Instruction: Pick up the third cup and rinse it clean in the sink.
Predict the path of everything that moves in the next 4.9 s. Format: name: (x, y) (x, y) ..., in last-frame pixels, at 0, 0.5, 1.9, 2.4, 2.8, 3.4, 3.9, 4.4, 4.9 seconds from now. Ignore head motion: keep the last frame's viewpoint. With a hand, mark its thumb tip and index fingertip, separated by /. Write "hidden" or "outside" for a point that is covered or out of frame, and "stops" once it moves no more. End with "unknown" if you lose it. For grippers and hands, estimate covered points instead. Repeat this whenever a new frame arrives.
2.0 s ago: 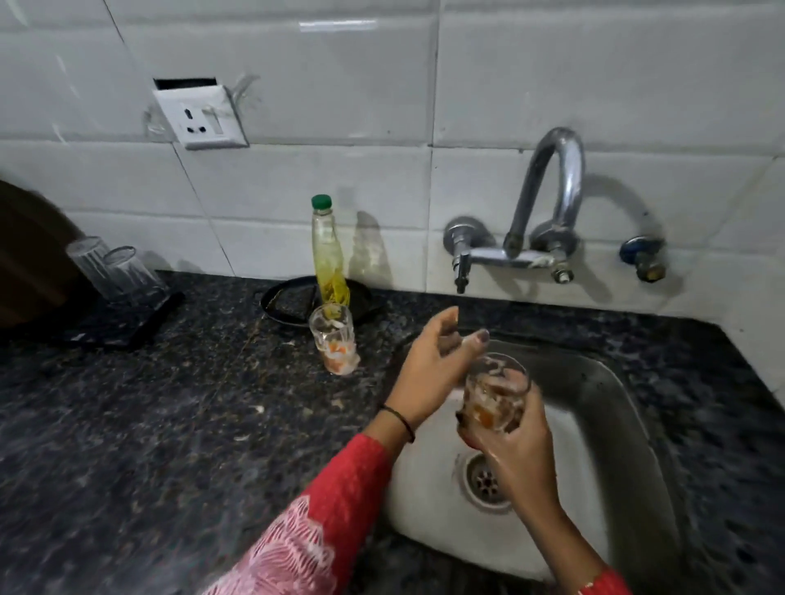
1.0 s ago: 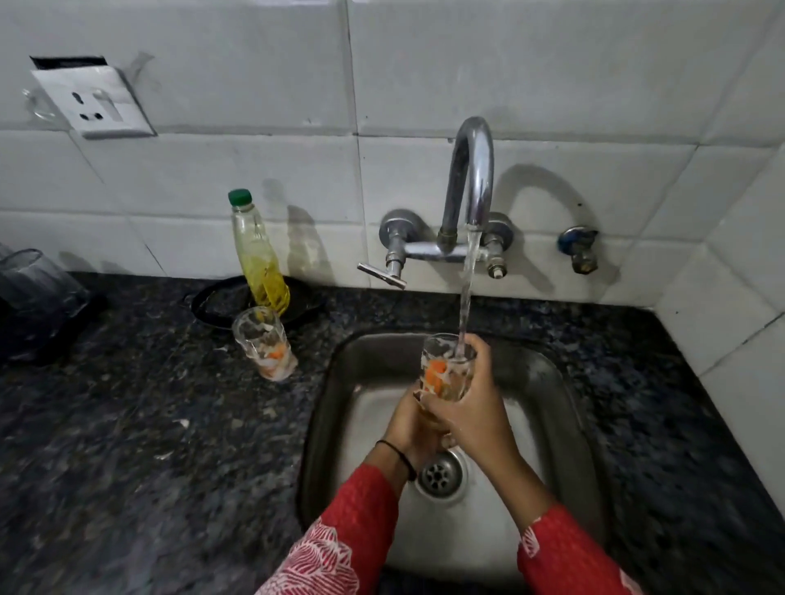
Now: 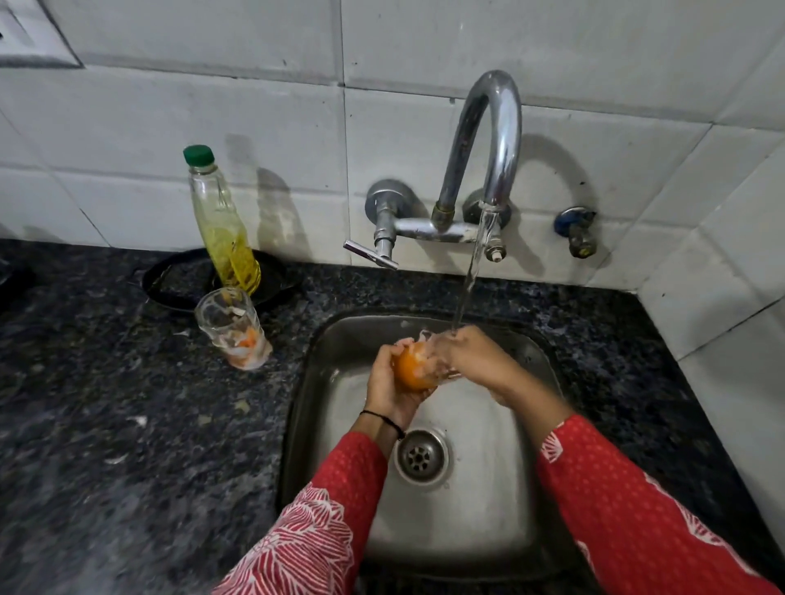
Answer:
left hand: (407, 348)/(419, 341) (412, 344)/(425, 341) (429, 341)/(434, 357) (427, 343)/(433, 356) (430, 344)/(440, 358) (432, 348)/(434, 359) (424, 334)/(442, 352) (414, 331)/(419, 346) (426, 350)/(453, 356)
right hand: (424, 347)/(418, 357) (420, 365)/(413, 357) (421, 368)/(407, 373) (415, 372)/(401, 363) (426, 389)/(410, 382) (419, 375)/(409, 356) (418, 376)/(403, 366) (473, 362)/(450, 374) (463, 335)/(459, 352)

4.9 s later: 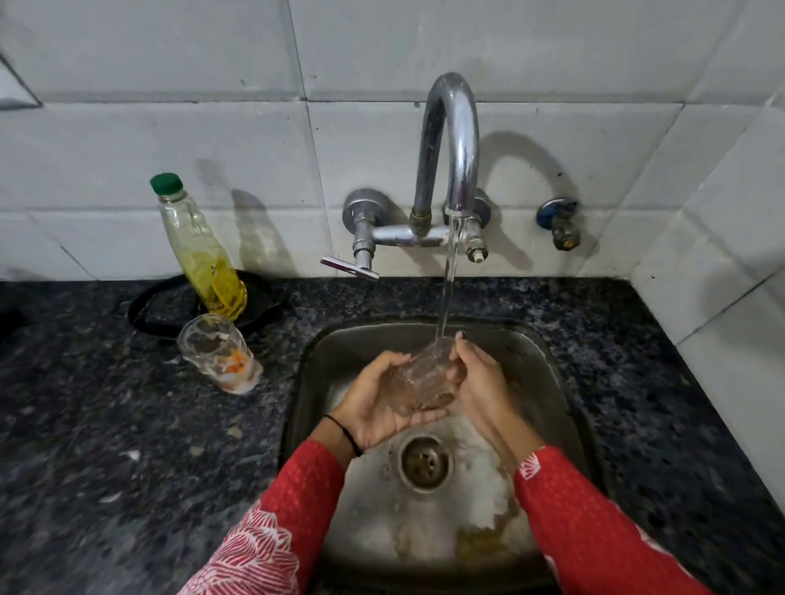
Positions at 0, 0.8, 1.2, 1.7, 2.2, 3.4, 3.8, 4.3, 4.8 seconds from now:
small clear drinking glass: (423, 379) (424, 369) (426, 375) (421, 375) (427, 359) (426, 372) (423, 363) (415, 360) (394, 414)
left hand: (415, 359)/(444, 362) (438, 366)/(442, 350) (438, 361)/(447, 357) (443, 374)/(441, 373) (446, 386)/(422, 340) (447, 411)/(445, 363) (406, 352)/(421, 339) (358, 270)/(363, 258) (378, 391)/(375, 382)
right hand: (453, 339)/(450, 357) (427, 319)/(425, 345) (435, 321)/(433, 340) (420, 330)/(418, 349) (420, 326)/(420, 348) (414, 364)/(428, 331) (441, 334)/(440, 318) (444, 335)/(431, 345) (416, 388)/(401, 403)

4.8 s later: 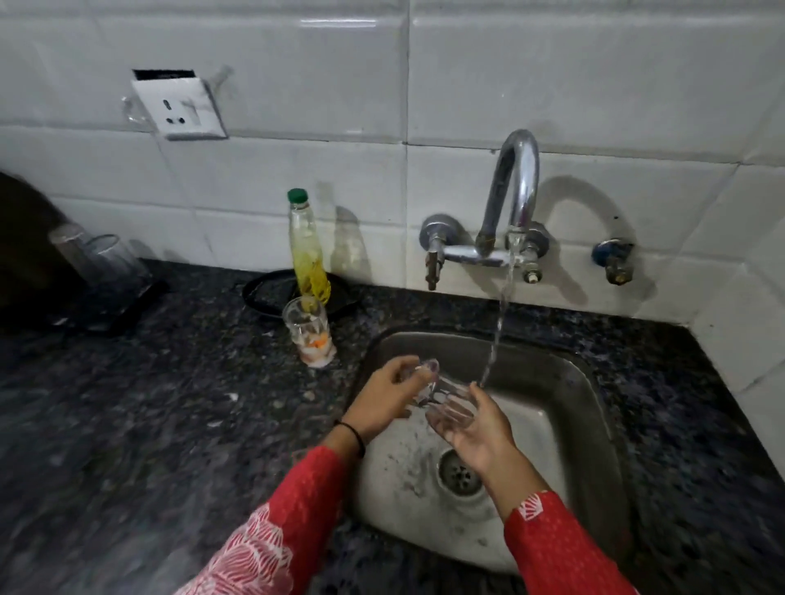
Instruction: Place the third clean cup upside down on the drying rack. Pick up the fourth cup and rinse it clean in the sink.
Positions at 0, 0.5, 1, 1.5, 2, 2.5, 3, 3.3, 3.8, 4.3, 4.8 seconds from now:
small clear drinking glass: (443, 397) (314, 342) (37, 236) (60, 273) (63, 279) (54, 277) (54, 277) (54, 277) (54, 277) hidden hidden
clear drinking glass: (310, 332) (310, 332) (310, 332) (310, 332) (310, 332) (310, 332) (310, 332) (310, 328) (421, 371) (476, 371) (459, 382)
left hand: (434, 369)/(431, 365) (307, 367)/(289, 319) (21, 252)/(1, 216) (25, 290)/(32, 274) (35, 295)/(38, 278) outside (130, 294)/(141, 280) (312, 343)/(277, 305) (433, 392)/(415, 344) (422, 252)/(443, 284) (445, 367)/(477, 388)
right hand: (464, 381)/(449, 391) (345, 367)/(337, 315) (27, 262)/(47, 222) (41, 293)/(55, 269) (48, 299)/(69, 275) (11, 241)/outside (264, 318)/(272, 289) (337, 375)/(357, 338) (385, 390)/(414, 348) (447, 368)/(480, 332) (460, 354)/(462, 357)

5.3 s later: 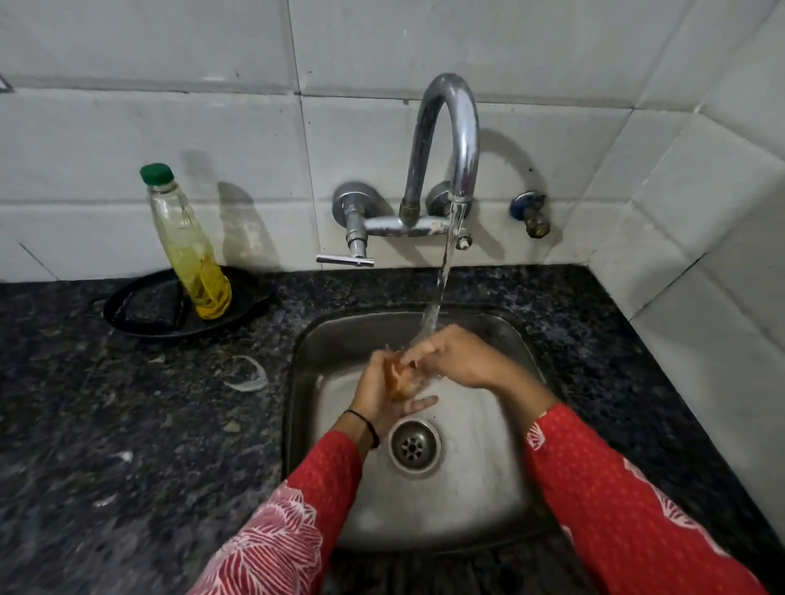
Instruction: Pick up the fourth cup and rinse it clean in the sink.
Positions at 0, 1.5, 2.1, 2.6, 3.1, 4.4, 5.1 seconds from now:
clear drinking glass: (407, 372) (421, 370) (417, 378) (418, 375) (415, 373) (412, 358) (432, 381)
left hand: (394, 350)/(423, 357) (413, 340)/(414, 360) (405, 344)/(426, 368) (405, 343)/(430, 368) (402, 349)/(424, 367) (391, 340)/(417, 358) (424, 357)/(440, 355)
right hand: (420, 363)/(409, 367) (412, 376)/(402, 376) (413, 391)/(404, 394) (420, 399)/(414, 395) (418, 380)/(411, 383) (414, 361)/(412, 369) (462, 360)/(455, 372)

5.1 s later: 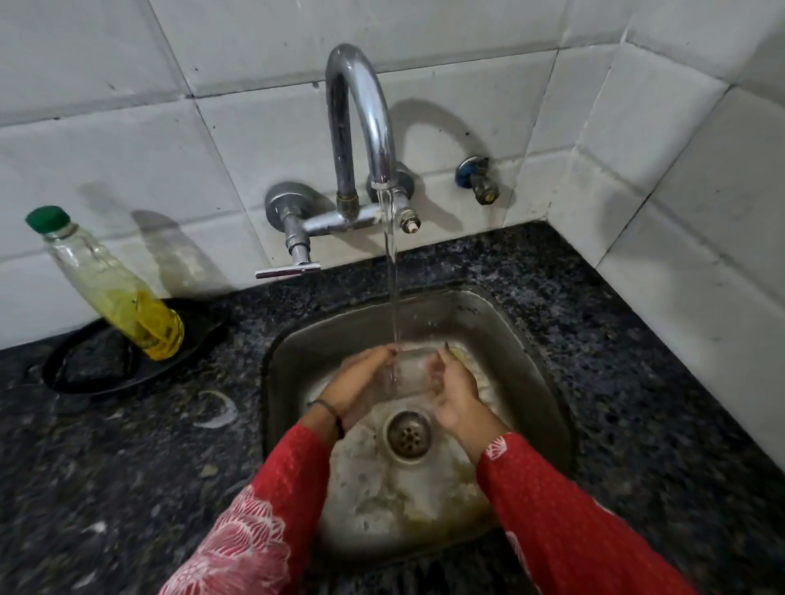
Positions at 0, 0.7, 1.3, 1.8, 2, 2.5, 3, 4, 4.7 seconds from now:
clear drinking glass: (411, 372) (387, 354) (394, 361) (393, 354) (396, 359) (402, 364) (392, 339) (387, 350) (381, 394)
left hand: (395, 352)/(411, 346) (408, 360)/(397, 336) (426, 378)/(390, 351) (404, 351)/(414, 345) (428, 370)/(403, 330) (412, 352)/(420, 341) (424, 358)/(400, 330) (370, 329)/(372, 325) (302, 289)/(289, 250)
right hand: (436, 344)/(430, 359) (391, 302)/(386, 320) (385, 330)/(390, 351) (380, 309)/(383, 325) (378, 322)/(388, 340) (384, 308)/(392, 327) (380, 306)/(387, 330) (399, 314)/(385, 322) (401, 361)/(379, 380)

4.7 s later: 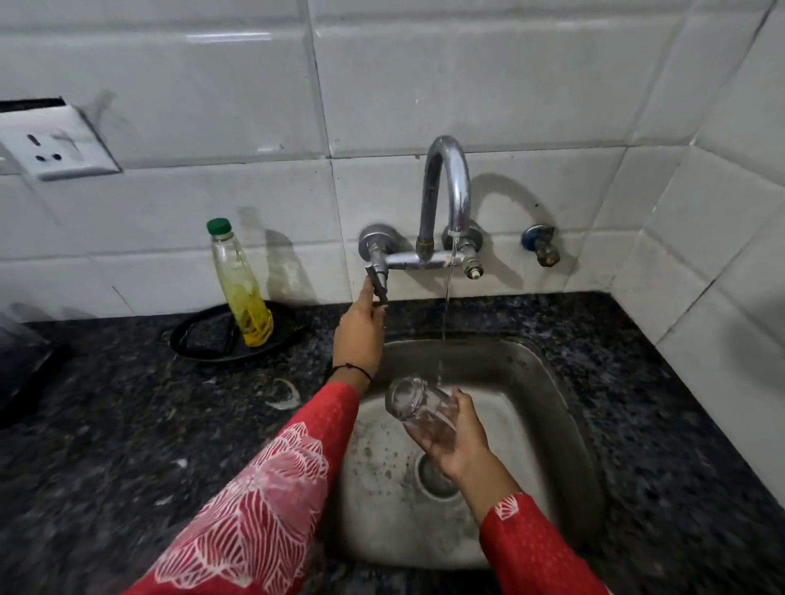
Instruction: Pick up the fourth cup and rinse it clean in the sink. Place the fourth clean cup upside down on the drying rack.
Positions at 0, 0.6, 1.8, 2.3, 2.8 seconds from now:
clear drinking glass: (423, 411) (381, 446) (411, 364) (85, 305) outside
chrome tap handle: (377, 285) (375, 286) (362, 286) (270, 297) hidden
left hand: (376, 306)/(372, 275) (392, 436)/(355, 399) (406, 317)/(384, 278) (94, 331)/(50, 274) outside
right hand: (445, 386)/(423, 398) (422, 426)/(387, 450) (384, 388)/(407, 358) (89, 352)/(121, 289) outside

